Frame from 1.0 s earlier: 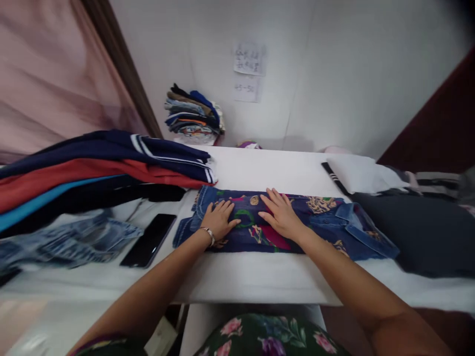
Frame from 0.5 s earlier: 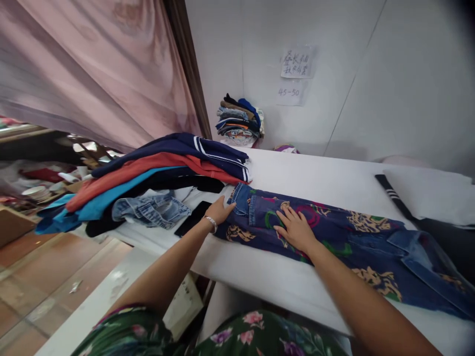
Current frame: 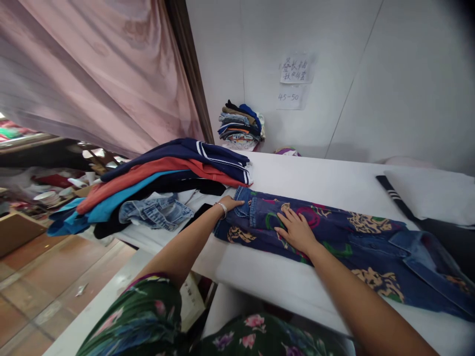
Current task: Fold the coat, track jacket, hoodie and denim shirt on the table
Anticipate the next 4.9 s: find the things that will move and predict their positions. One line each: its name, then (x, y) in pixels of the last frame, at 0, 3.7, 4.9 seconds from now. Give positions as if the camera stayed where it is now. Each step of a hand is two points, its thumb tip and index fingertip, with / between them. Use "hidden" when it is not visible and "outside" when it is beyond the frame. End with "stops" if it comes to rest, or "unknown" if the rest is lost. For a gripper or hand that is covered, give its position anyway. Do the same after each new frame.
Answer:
patterned blue denim shirt: (327, 239) (355, 241) (348, 242)
left hand: (245, 202)/(235, 202) (360, 248)/(355, 222) (337, 223)/(328, 208)
right hand: (276, 227)/(277, 214) (391, 223)/(368, 225) (372, 213)/(377, 215)

